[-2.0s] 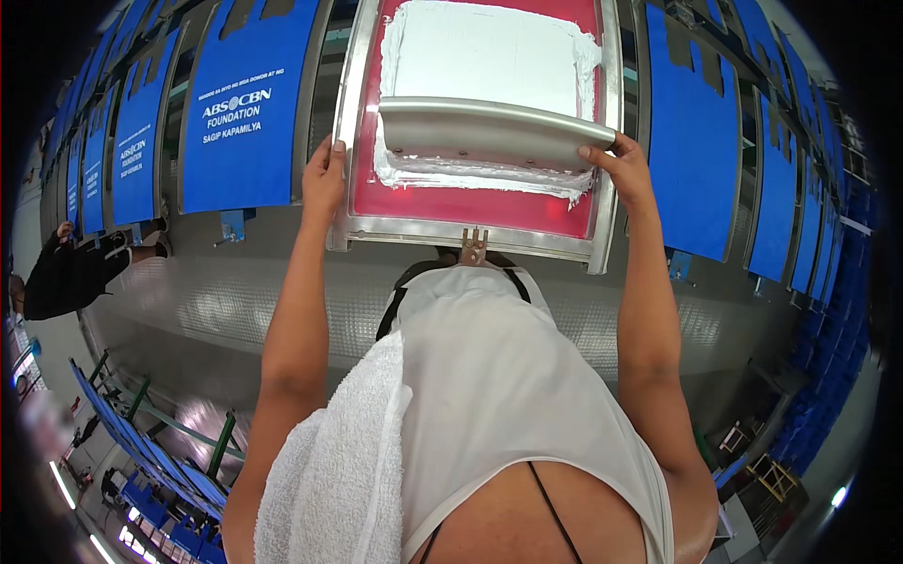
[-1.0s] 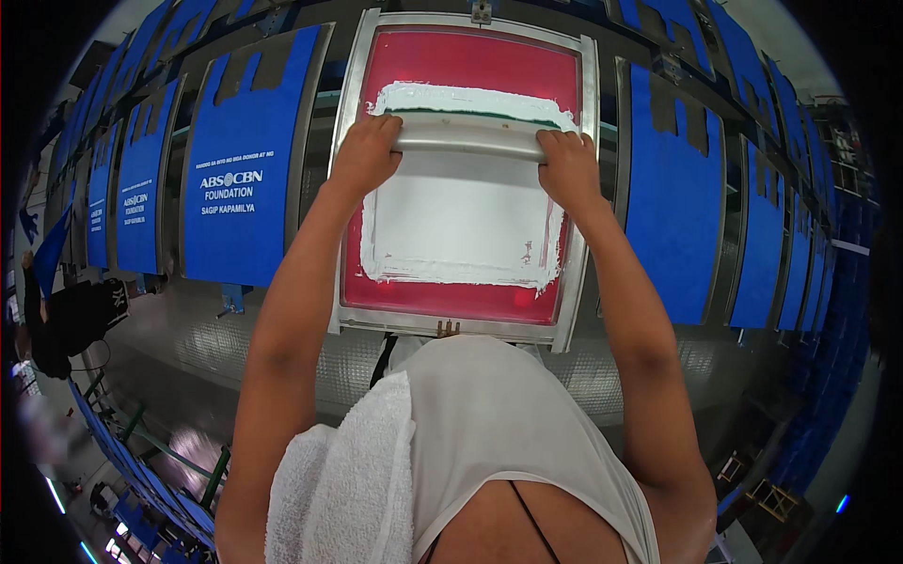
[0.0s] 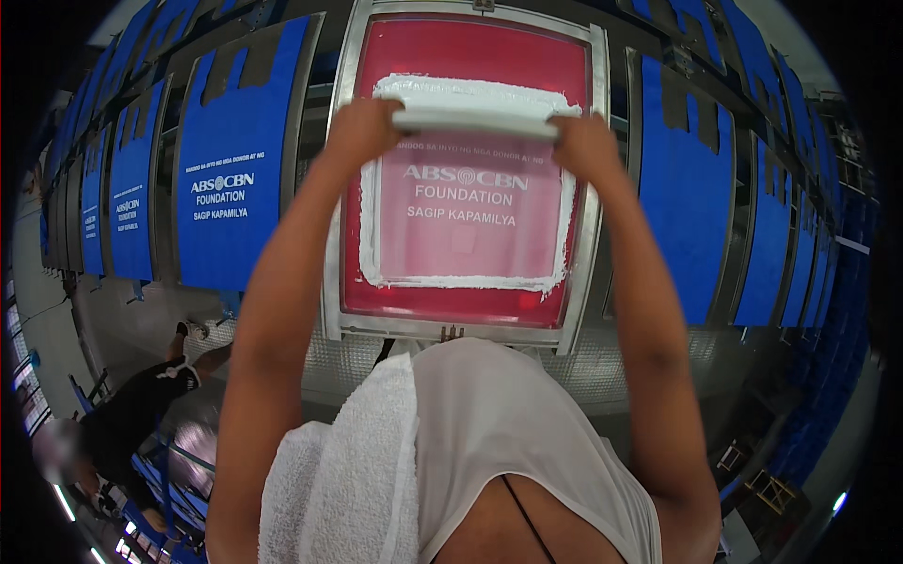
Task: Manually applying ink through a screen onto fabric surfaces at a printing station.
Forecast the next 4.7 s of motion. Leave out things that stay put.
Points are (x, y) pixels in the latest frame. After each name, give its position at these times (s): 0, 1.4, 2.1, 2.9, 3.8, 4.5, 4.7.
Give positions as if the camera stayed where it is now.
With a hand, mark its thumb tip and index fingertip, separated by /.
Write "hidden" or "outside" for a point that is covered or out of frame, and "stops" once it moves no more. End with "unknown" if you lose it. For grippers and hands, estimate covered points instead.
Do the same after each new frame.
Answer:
metal printing screen with red mesh: (468, 172) (468, 172) (467, 168) (461, 164) (640, 208) (668, 214) (666, 218)
metal-handled squeegee: (474, 118) (473, 106) (453, 69) (447, 277) (645, 264) (671, 246) (667, 249)
left hand: (405, 141)/(398, 122) (410, 118)/(399, 98) (457, 346)/(455, 359) (450, 333)/(441, 351) (521, 263)/(500, 243) (577, 244)/(554, 230) (577, 250)/(555, 233)
right hand: (562, 157)/(551, 136) (560, 133)/(547, 113) (536, 85)/(514, 62) (539, 299)/(535, 270) (703, 295)/(704, 276) (719, 271)/(717, 255) (717, 274)/(715, 258)

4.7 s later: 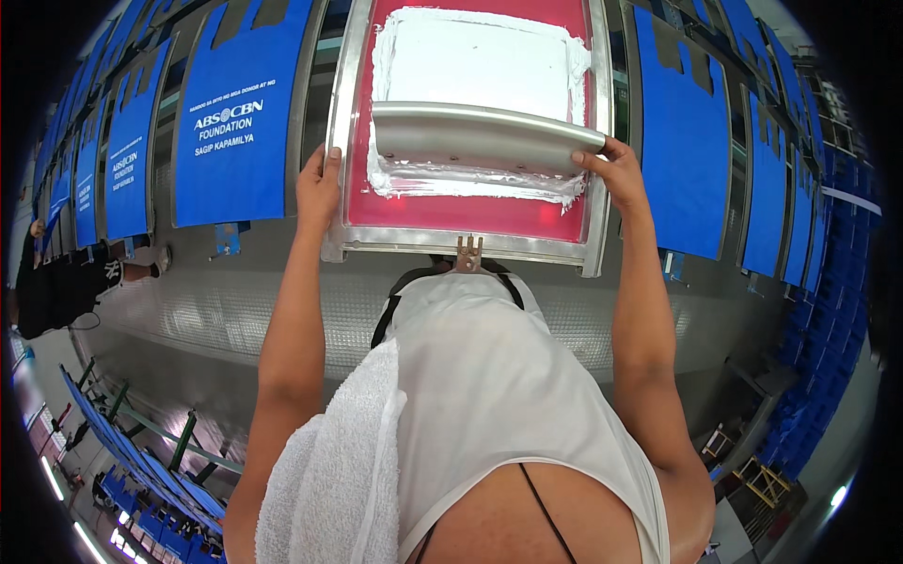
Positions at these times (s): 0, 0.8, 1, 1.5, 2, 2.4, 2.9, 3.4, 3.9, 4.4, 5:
metal-handled squeegee: (484, 134) (475, 190) (490, 113) (475, 175) (480, 165) (478, 131) (483, 30) (475, 114) outside (460, 6) (451, 197)
left hand: (336, 149)/(330, 142) (395, 192)/(400, 168) (403, 113)/(404, 97) (388, 191)/(395, 161) (397, 185)/(405, 157) (395, 137)/(392, 120) (418, 47)/(410, 24) (399, 127)/(404, 104) (403, 61)/(386, 50) (476, 271)/(474, 289) (467, 257)/(458, 282)
right hand: (576, 156)/(576, 139) (567, 208)/(556, 184) (579, 140)/(568, 123) (572, 196)/(559, 172) (569, 191)/(553, 164) (573, 147)/(558, 127) (569, 66)/(555, 47) (567, 142)/(550, 117) (572, 20)/(559, 9) (538, 20)/(516, 3) (541, 218)/(531, 186)

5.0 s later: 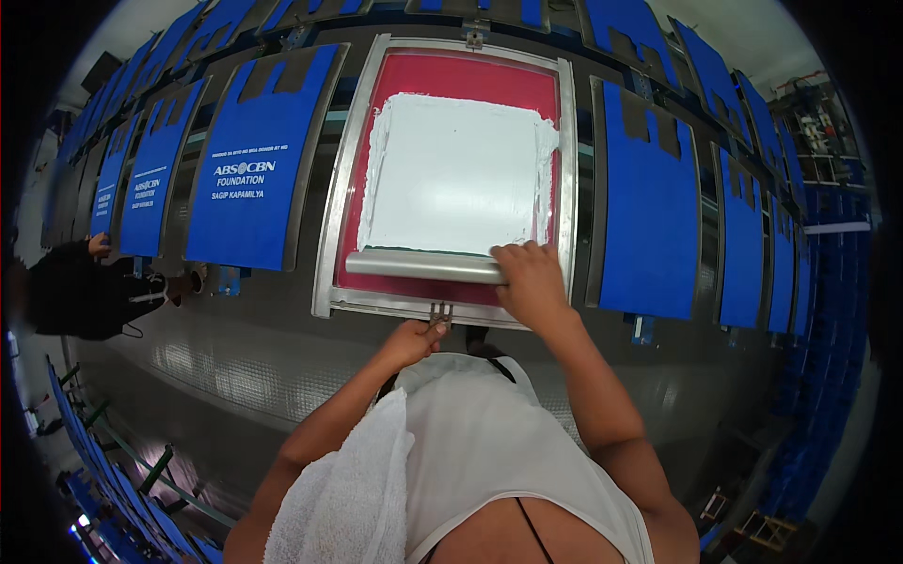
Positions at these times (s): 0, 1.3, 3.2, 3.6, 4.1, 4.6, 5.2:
metal printing screen with red mesh: (459, 175) (636, 222) (645, 218) stops
metal-handled squeegee: (429, 265) (642, 263) (647, 272) (643, 317) (647, 223) (648, 176) (644, 216)
left hand: (444, 324)/(435, 348) (551, 258)/(532, 247) (597, 274)/(605, 252) (595, 325)/(606, 302) (607, 225)/(598, 203) (612, 175)/(605, 159) (604, 215)/(605, 199)
right hand: (509, 286)/(500, 256) (697, 278)/(694, 267) (688, 286)/(684, 268) (683, 327)/(678, 309) (693, 243)/(683, 228) (687, 205)/(678, 189) (685, 243)/(676, 226)

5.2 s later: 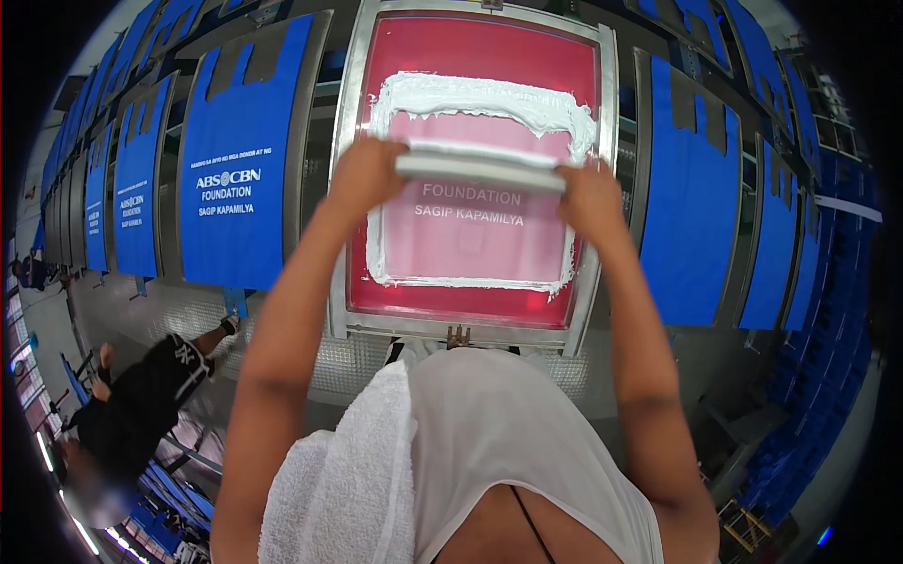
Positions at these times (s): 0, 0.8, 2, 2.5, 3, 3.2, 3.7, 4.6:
metal printing screen with red mesh: (476, 171) (469, 171) (475, 195) (497, 172) (514, 182) (519, 180) (520, 185) (521, 177)
metal-handled squeegee: (481, 169) (460, 70) (475, 237) (505, 228) (518, 224) (520, 213) (523, 218) (525, 177)
left hand: (405, 180)/(405, 158) (460, 345)/(460, 358) (340, 255)/(334, 254) (372, 229)/(359, 214) (404, 218)/(393, 206) (402, 209)/(393, 199) (410, 211)/(402, 199) (462, 177)/(463, 161)
right hand: (572, 205)/(558, 178) (549, 88)/(531, 67) (565, 263)/(568, 242) (585, 251)/(588, 234) (590, 245)/(595, 230) (592, 236)/(596, 223) (593, 241)/(596, 226) (592, 208)/(587, 187)

